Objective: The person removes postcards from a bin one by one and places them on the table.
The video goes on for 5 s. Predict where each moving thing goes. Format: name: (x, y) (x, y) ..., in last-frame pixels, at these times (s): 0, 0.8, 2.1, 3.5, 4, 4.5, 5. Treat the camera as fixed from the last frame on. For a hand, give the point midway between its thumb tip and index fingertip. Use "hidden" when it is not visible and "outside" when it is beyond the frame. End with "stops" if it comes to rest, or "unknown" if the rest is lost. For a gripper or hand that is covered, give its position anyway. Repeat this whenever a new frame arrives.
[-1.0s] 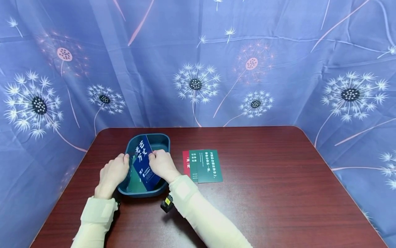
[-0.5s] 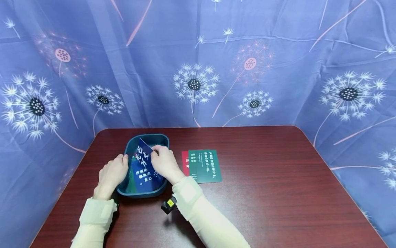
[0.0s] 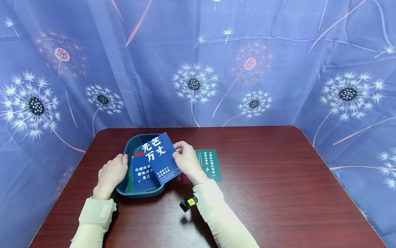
blue postcard with four large characters (光芒万丈): (161, 158) (205, 153) (215, 164) (215, 167) stops
right hand: (175, 150) (217, 150) (225, 160) (222, 154) (206, 153) (183, 152) (158, 152)

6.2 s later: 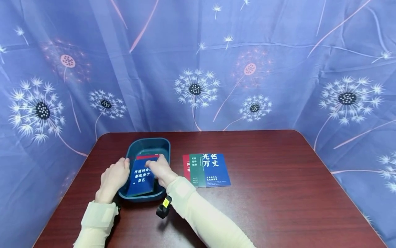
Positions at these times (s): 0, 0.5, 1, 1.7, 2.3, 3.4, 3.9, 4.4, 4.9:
blue postcard with three lines of text (所谓的命运): (142, 177) (139, 173) (141, 169) (148, 167) (164, 159) (212, 158) (221, 164) (223, 168) (223, 169)
right hand: (154, 159) (149, 165) (150, 163) (156, 160) (175, 153) (224, 156) (232, 162) (234, 166) (235, 166)

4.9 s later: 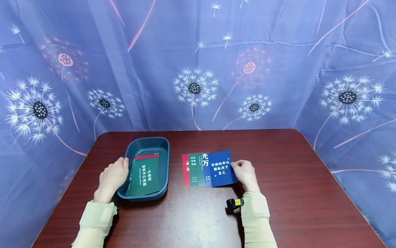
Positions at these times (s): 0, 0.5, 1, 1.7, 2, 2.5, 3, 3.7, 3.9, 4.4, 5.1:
green postcard with sideways text (一生很短): (145, 176) (145, 176) (145, 176) (145, 176) (145, 176) (145, 176) (141, 178) (137, 179) (137, 178) (134, 172) (150, 162)
right hand: (234, 166) (237, 165) (228, 157) (188, 148) (174, 149) (154, 157) (147, 159) (151, 159) (151, 161) (147, 166) (160, 157)

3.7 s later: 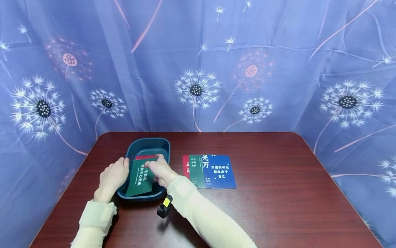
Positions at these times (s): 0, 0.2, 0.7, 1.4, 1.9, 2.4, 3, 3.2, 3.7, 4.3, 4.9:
green postcard with sideways text (一生很短): (140, 178) (140, 176) (138, 170) (154, 159) (174, 153) (198, 153) (217, 156) (223, 157) (231, 163) (228, 169) (228, 170)
right hand: (152, 160) (152, 162) (148, 167) (161, 157) (183, 152) (205, 153) (227, 155) (232, 156) (240, 162) (237, 168) (243, 167)

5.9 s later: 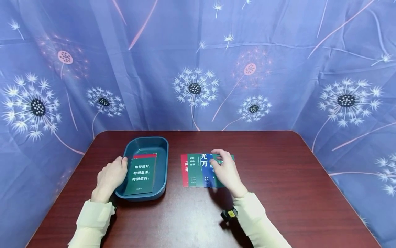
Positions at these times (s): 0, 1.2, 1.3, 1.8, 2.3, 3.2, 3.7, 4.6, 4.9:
green postcard with three lines of text (你特别好): (140, 176) (140, 176) (140, 176) (140, 176) (138, 174) (142, 167) (152, 163) (186, 155) (201, 155)
right hand: (213, 155) (150, 157) (151, 156) (152, 159) (148, 161) (152, 164) (161, 157) (197, 152) (211, 154)

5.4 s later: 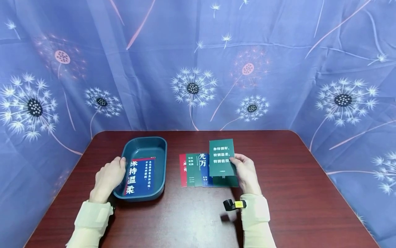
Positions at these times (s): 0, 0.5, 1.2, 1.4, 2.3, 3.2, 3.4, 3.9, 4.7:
green postcard with three lines of text (你特别好): (222, 158) (230, 163) (229, 167) (229, 168) (229, 170) (233, 169) stops
right hand: (232, 157) (239, 161) (240, 167) (240, 168) (243, 169) (212, 153) (199, 151) (159, 150) (150, 157)

